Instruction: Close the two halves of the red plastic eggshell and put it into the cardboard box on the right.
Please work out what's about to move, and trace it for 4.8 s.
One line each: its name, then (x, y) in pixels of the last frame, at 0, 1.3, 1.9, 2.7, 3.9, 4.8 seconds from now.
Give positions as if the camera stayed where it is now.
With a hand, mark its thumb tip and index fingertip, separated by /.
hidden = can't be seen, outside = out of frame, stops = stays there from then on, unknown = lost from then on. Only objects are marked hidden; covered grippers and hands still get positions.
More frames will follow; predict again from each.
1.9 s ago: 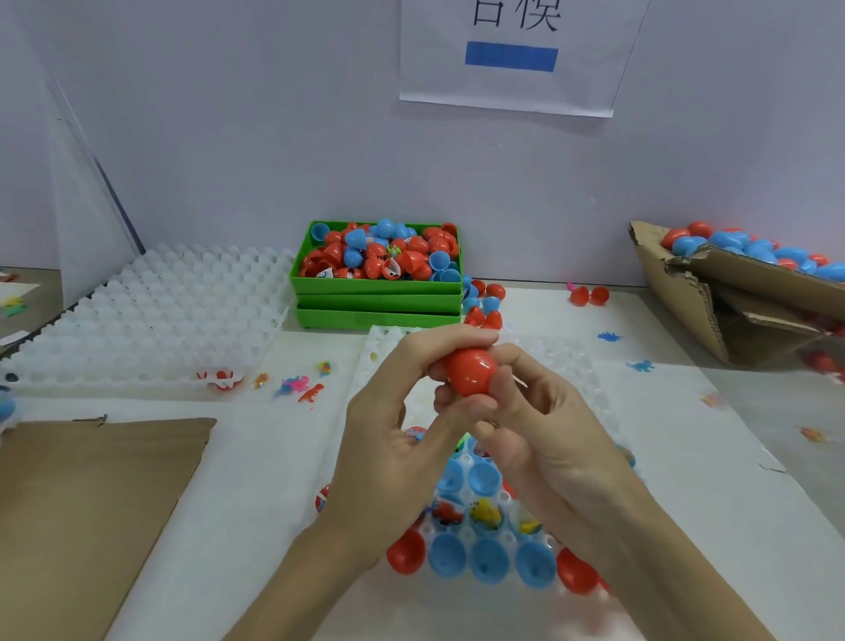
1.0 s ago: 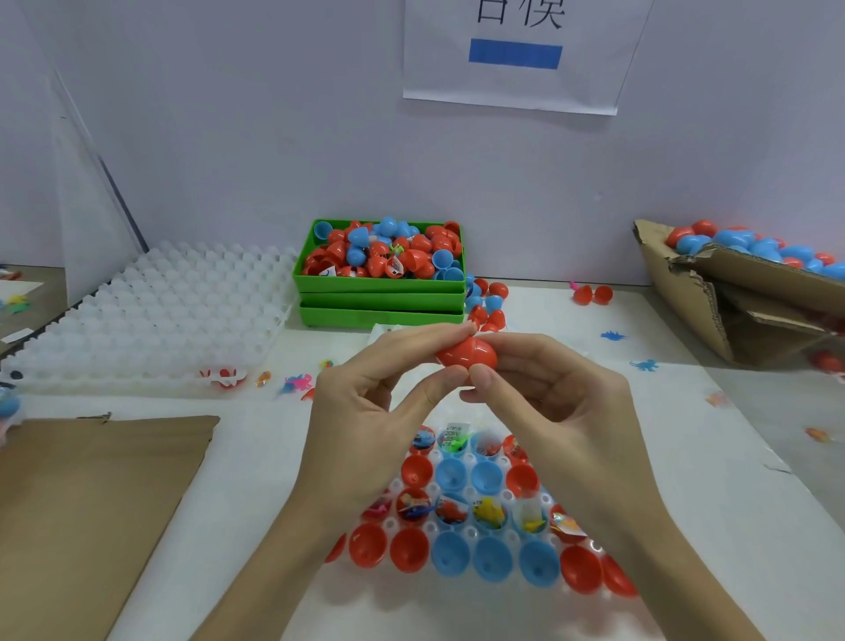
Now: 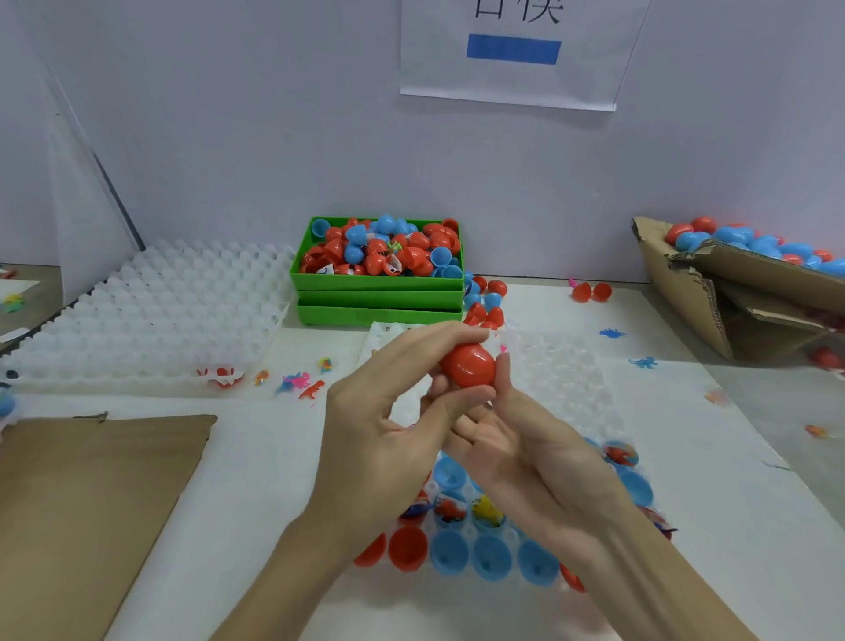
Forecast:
red plastic egg: (467, 366) (453, 378) (463, 354) (464, 361) (470, 369) (447, 351)
left hand: (478, 386)/(474, 332) (481, 381)/(470, 354) (469, 374)/(455, 313) (439, 351)/(457, 324) (460, 370)/(470, 341) (455, 359)/(449, 295)
right hand: (489, 354)/(431, 365) (464, 383)/(422, 380) (482, 363)/(467, 325) (461, 385)/(465, 353) (464, 390)/(472, 356) (461, 381)/(429, 349)

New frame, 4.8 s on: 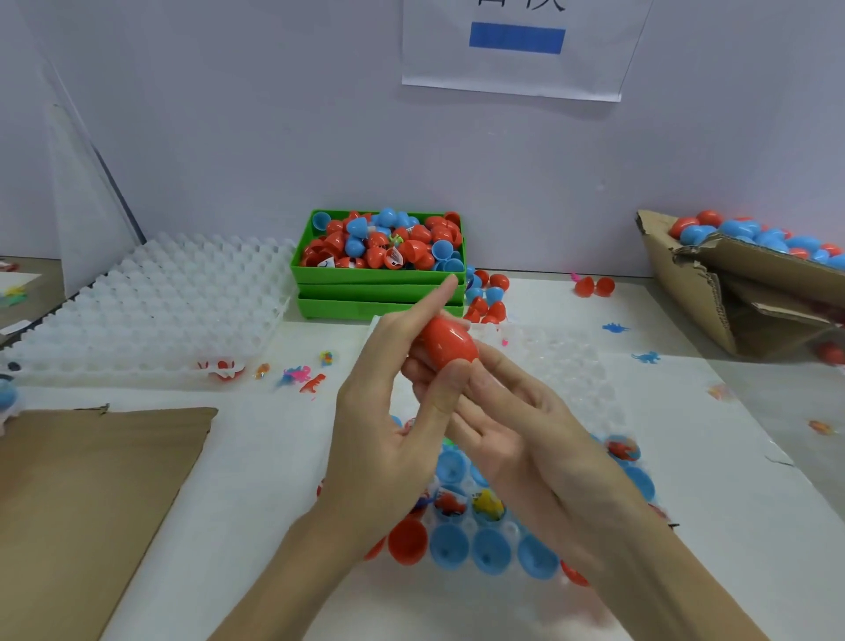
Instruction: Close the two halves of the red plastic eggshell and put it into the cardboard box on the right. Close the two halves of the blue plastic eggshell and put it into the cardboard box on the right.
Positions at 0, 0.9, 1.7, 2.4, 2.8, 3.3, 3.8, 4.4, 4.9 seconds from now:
red plastic egg: (448, 344) (460, 366) (477, 357) (483, 354) (473, 372) (459, 362) (680, 191) hidden hidden
left hand: (456, 352)/(450, 287) (480, 367)/(471, 330) (484, 367)/(474, 320) (440, 347)/(460, 329) (455, 364)/(467, 360) (442, 348)/(459, 349) (376, 320)/(431, 353) (361, 308)/(422, 336) (403, 386)/(414, 391)
right hand: (462, 374)/(429, 343) (481, 364)/(421, 368) (499, 338)/(425, 353) (460, 380)/(492, 325) (456, 393)/(478, 341) (444, 397)/(476, 308) (681, 185)/(649, 190) (594, 316)/(565, 310) (499, 406)/(484, 409)

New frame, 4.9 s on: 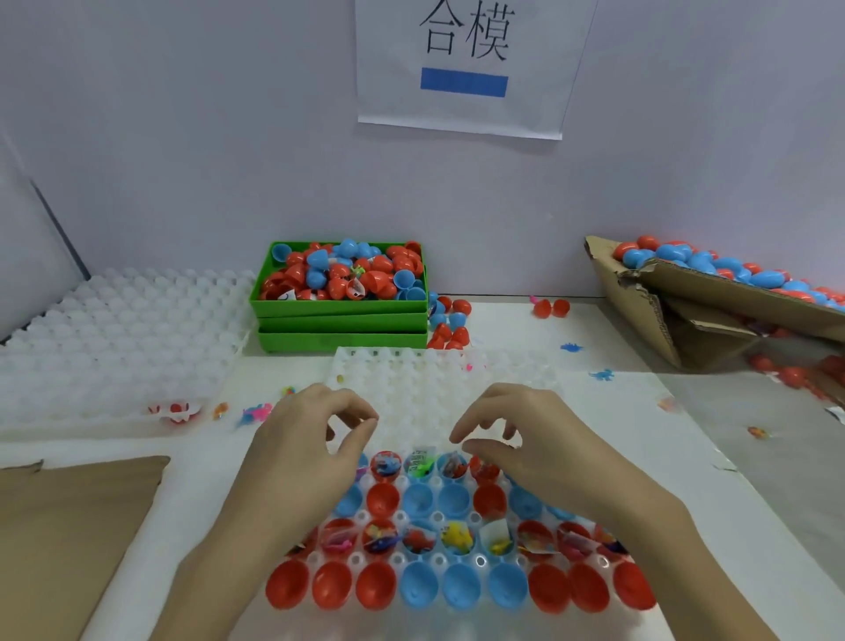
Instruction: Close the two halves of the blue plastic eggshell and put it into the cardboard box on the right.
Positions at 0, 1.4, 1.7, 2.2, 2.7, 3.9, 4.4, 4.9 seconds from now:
blue eggshell half with toy: (359, 465) (376, 403) (380, 389) (385, 394) (391, 399) (396, 394) (381, 383) (385, 390)
empty blue eggshell half: (349, 501) (409, 418) (422, 391) (425, 390) (421, 389) (429, 382) (425, 373) (420, 384)
left hand: (368, 420)/(378, 426) (372, 396)/(379, 390) (373, 380)/(376, 371) (402, 393)/(403, 374) (407, 397)/(409, 373) (413, 421)/(404, 366) (401, 397)/(389, 356) (405, 406)/(396, 354)
right hand: (464, 435)/(450, 438) (403, 440)/(406, 409) (423, 409)/(408, 371) (432, 407)/(417, 340) (425, 403)/(415, 372) (437, 405)/(422, 364) (435, 391)/(422, 349) (423, 409)/(417, 360)

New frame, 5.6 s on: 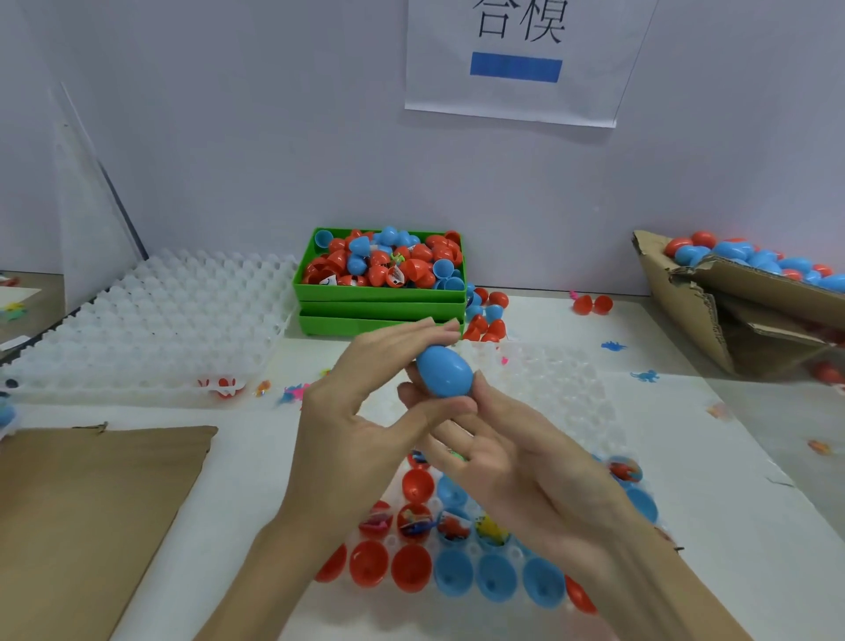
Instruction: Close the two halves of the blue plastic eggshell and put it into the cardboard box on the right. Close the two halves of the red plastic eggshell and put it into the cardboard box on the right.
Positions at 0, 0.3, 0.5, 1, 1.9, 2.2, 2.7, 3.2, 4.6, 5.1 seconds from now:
blue eggshell half with toy: (436, 363) (440, 366) (442, 371) (470, 353) (565, 290) hidden hidden hidden hidden hidden
empty blue eggshell half: (456, 378) (461, 380) (465, 383) (465, 376) (573, 298) hidden hidden hidden hidden hidden
red eggshell half with toy: (419, 459) (419, 459) (419, 459) (419, 459) (419, 459) (419, 459) (419, 459) (428, 453) (448, 379) (449, 377)
empty red eggshell half: (417, 485) (417, 485) (417, 485) (417, 485) (417, 485) (417, 485) (417, 485) (417, 485) (471, 379) (476, 379)
left hand: (462, 391)/(445, 330) (468, 396)/(459, 339) (471, 393)/(456, 340) (439, 362)/(462, 338) (371, 330)/(419, 362) (372, 333)/(419, 375) (426, 424)/(431, 425) (440, 441)/(440, 437) (442, 377)/(458, 347) (444, 381)/(449, 350)
right hand: (461, 378)/(414, 367) (457, 385)/(406, 373) (453, 394)/(414, 378) (458, 388)/(470, 330) (585, 281)/(556, 288) (716, 236)/(671, 232) (554, 357)/(523, 370) (525, 378)/(499, 393) (456, 397)/(462, 355) (463, 400)/(471, 348)

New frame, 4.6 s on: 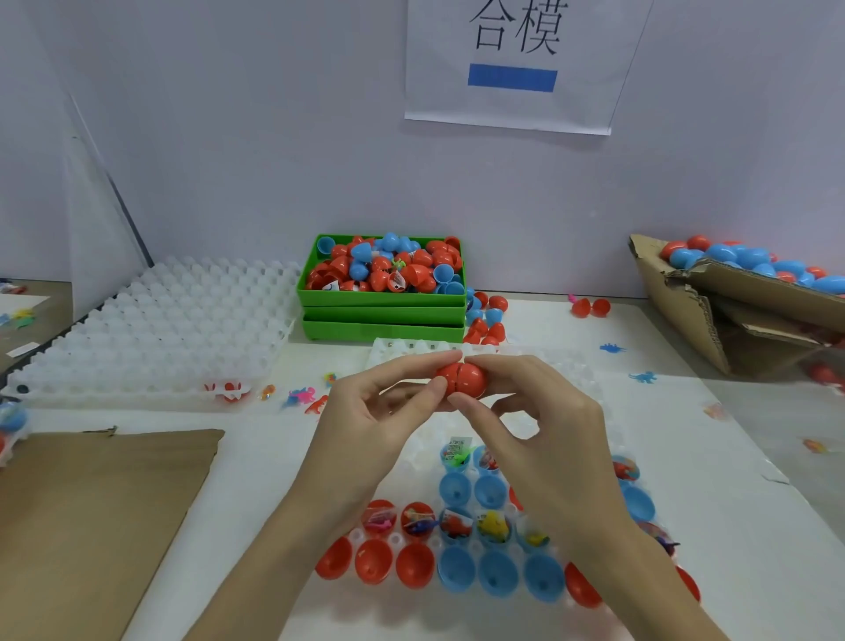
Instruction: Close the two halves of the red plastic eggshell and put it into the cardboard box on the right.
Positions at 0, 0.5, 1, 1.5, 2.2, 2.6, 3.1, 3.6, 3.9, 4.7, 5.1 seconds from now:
red eggshell half with toy: (449, 381) (450, 379) (454, 380) (456, 354) (444, 381) (445, 384) (465, 359) (456, 389) (457, 390) (452, 373) (452, 374)
empty red eggshell half: (471, 381) (476, 380) (475, 384) (467, 374) (461, 388) (463, 392) (464, 381) (463, 396) (466, 396) (484, 371) (481, 371)
left hand: (444, 379)/(458, 349) (445, 383)/(450, 352) (466, 402)/(459, 357) (457, 389)/(458, 323) (475, 399)/(467, 354) (474, 396)/(463, 359) (457, 386)/(474, 321) (456, 379)/(480, 364) (462, 380)/(485, 359) (455, 386)/(456, 346) (453, 389)/(456, 346)
right hand: (457, 398)/(463, 358) (464, 400)/(471, 351) (465, 400)/(473, 366) (480, 373)/(461, 340) (472, 370)/(421, 383) (469, 386)/(436, 381) (467, 384)/(458, 340) (469, 392)/(428, 366) (473, 393)/(432, 362) (495, 374)/(471, 354) (483, 383)/(470, 354)

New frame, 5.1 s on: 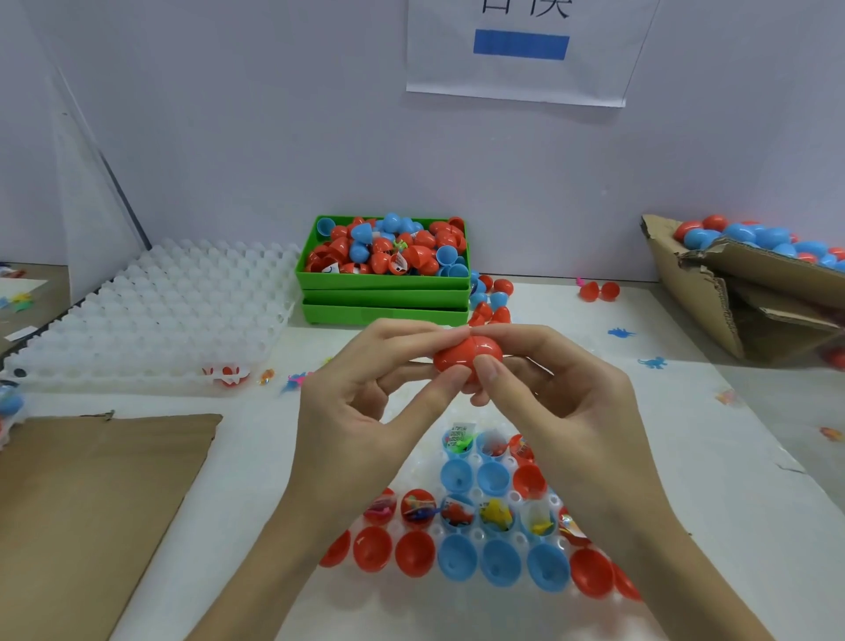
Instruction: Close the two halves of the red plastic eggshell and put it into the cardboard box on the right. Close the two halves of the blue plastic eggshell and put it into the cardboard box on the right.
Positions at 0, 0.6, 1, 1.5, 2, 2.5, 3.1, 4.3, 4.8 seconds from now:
red eggshell half with toy: (453, 357) (470, 342) (441, 345) (447, 363) (449, 357) (456, 361) (480, 367) hidden hidden
empty red eggshell half: (485, 354) (496, 349) (457, 363) (462, 376) (462, 369) (468, 369) (475, 387) hidden hidden
left hand: (455, 373)/(458, 327) (474, 388)/(461, 308) (465, 376)/(445, 311) (466, 377)/(468, 342) (475, 372)/(469, 330) (470, 376)/(471, 332) (463, 370)/(471, 363) (402, 343)/(430, 379) (471, 435)/(470, 419)
right hand: (486, 366)/(473, 336) (491, 360)/(486, 328) (485, 353)/(455, 341) (476, 370)/(417, 366) (480, 357)/(430, 357) (489, 357)/(429, 358) (454, 394)/(486, 363) (576, 329)/(558, 333) (514, 380)/(500, 392)

